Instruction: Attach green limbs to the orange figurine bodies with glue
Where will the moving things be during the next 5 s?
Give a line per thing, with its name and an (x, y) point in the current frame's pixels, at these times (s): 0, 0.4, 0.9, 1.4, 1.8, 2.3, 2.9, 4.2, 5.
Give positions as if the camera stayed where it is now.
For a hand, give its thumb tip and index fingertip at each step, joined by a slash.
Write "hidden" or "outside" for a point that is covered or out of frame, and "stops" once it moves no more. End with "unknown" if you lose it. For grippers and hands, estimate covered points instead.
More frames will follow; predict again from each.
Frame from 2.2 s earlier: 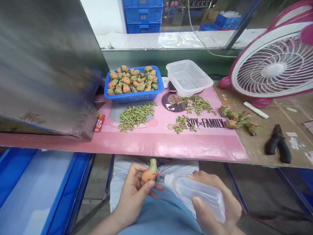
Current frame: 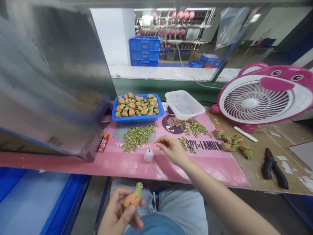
translucent glue bottle: (149, 155) (149, 155) (149, 155) (149, 155) (149, 155) (148, 156) (199, 210) (186, 229) (187, 226)
orange and green figurine body: (133, 198) (153, 206) (155, 209) (157, 208) (150, 196) (145, 197) (146, 198) (152, 199) (152, 199)
small green limb: hidden (162, 201) (161, 204) (159, 200) (159, 206) (145, 188) (149, 186) (155, 188) (155, 187)
left hand: (137, 202)/(130, 196) (154, 207)/(151, 205) (157, 204)/(155, 210) (154, 194)/(153, 208) (151, 207)/(151, 192) (139, 191)/(142, 192) (144, 187)/(143, 198) (149, 188)/(149, 196) (150, 187)/(149, 195)
right hand: (156, 145)/(155, 145) (162, 201)/(165, 199) (160, 207)/(164, 202) (157, 200)/(158, 200) (160, 198)/(153, 179) (147, 163)/(149, 153) (200, 216)/(191, 190) outside/(181, 210) (191, 231)/(182, 209)

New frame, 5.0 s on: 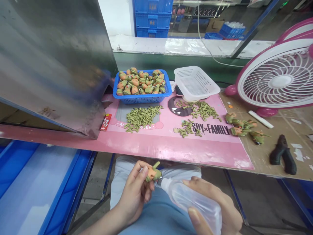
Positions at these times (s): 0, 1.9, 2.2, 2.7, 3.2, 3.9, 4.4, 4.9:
translucent glue bottle: (192, 202) (165, 137) stops
orange and green figurine body: (153, 174) (135, 160) (148, 164) (161, 169) (161, 168) (160, 168) (158, 169) (167, 167)
small green limb: (156, 164) (139, 151) (152, 157) (166, 158) hidden hidden hidden (169, 157)
small green limb: hidden hidden (198, 126) (179, 161) (165, 166) hidden hidden hidden
left hand: (151, 164)/(150, 171) (137, 154)/(137, 156) (147, 156)/(146, 161) (163, 157)/(162, 168) (162, 153)/(165, 169) (173, 168)/(162, 168) (169, 175)/(165, 170) (169, 162)/(170, 165)
right hand: (194, 206)/(186, 186) (193, 125)/(194, 124) (197, 127)/(197, 127) (180, 158)/(186, 159) (167, 163)/(168, 165) (165, 163)/(164, 168) (175, 174)/(167, 178) (169, 178)/(169, 167)

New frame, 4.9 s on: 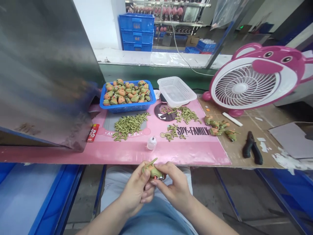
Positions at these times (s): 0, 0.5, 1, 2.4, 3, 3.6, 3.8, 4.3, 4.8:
translucent glue bottle: (152, 144) (152, 144) (150, 142) hidden (184, 197) (183, 195) (180, 192) (164, 155) (148, 143)
orange and green figurine body: (155, 172) (205, 131) stops
orange and green figurine body: hidden hidden hidden (146, 179) (145, 179) (145, 179) (145, 178) (129, 165) (117, 171)
left hand: (151, 167)/(155, 170) (127, 136)/(126, 132) (140, 92)/(139, 90) (142, 184)/(146, 172) (141, 183)/(145, 172) (140, 183)/(145, 172) (140, 183)/(144, 172) (129, 167)/(130, 163) (112, 173)/(120, 167)
right hand: (152, 183)/(153, 172) (207, 139)/(209, 135) (147, 147)/(147, 137) unknown

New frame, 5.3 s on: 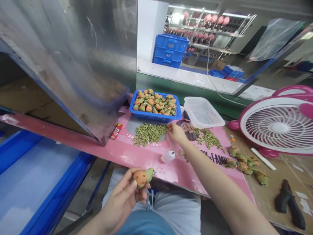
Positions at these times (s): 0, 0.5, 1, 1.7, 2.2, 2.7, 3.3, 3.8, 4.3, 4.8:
translucent glue bottle: (168, 157) (168, 157) (168, 157) (168, 157) (168, 157) (168, 157) (214, 205) outside stops
orange and green figurine body: (143, 178) (156, 189) (170, 201) (171, 205) (167, 202) (163, 194) (157, 189) (162, 196) stops
small green limb: hidden (196, 179) (188, 216) (184, 217) (180, 213) (164, 182) (160, 179) (167, 187) stops
left hand: (139, 181)/(144, 174) (151, 192)/(157, 184) (166, 208)/(169, 193) (164, 219)/(173, 200) (167, 215)/(172, 199) (160, 184)/(160, 192) (157, 178)/(153, 187) (161, 184)/(159, 194) stops
right hand: (164, 127)/(166, 126) (195, 180)/(197, 180) (186, 221)/(187, 219) (183, 220)/(183, 222) (178, 218)/(180, 220) (165, 162)/(171, 151) (212, 212)/(204, 191) outside/(201, 212) outside/(201, 214) outside/(201, 216)

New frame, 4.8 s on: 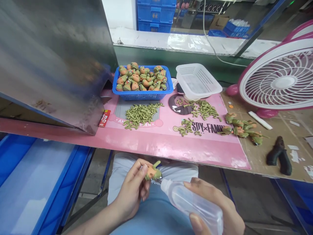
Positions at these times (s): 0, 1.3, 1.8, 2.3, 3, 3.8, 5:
translucent glue bottle: (193, 202) (172, 148) (165, 132) stops
orange and green figurine body: (153, 173) (137, 148) hidden hidden (160, 169) (163, 174) (151, 161)
small green limb: (157, 164) (138, 140) hidden hidden (163, 159) hidden (153, 152)
small green limb: hidden hidden hidden hidden hidden (165, 168) (150, 157)
left hand: (149, 162)/(150, 171) (137, 144)/(136, 151) unknown
right hand: (194, 212)/(187, 187) (171, 157)/(173, 148) (172, 139)/(172, 126) (185, 134)/(184, 134) (181, 133)/(180, 132) (169, 167)/(169, 169) unknown

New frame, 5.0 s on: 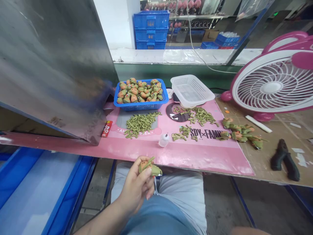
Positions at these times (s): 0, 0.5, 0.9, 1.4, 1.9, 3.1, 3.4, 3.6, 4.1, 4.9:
translucent glue bottle: (164, 140) (164, 140) (164, 140) (164, 140) (164, 140) (187, 167) (205, 183) (211, 201) (194, 209) (190, 207)
orange and green figurine body: (149, 169) (150, 166) (154, 171) (189, 176) (221, 141) stops
orange and green figurine body: hidden hidden hidden hidden hidden (149, 163) (151, 179) (152, 180) stops
small green limb: (148, 165) (145, 162) (157, 165) (190, 170) hidden hidden hidden hidden hidden hidden
left hand: (154, 169)/(151, 166) (144, 161)/(147, 164) (147, 174)/(154, 161) (177, 166)/(179, 159) unknown

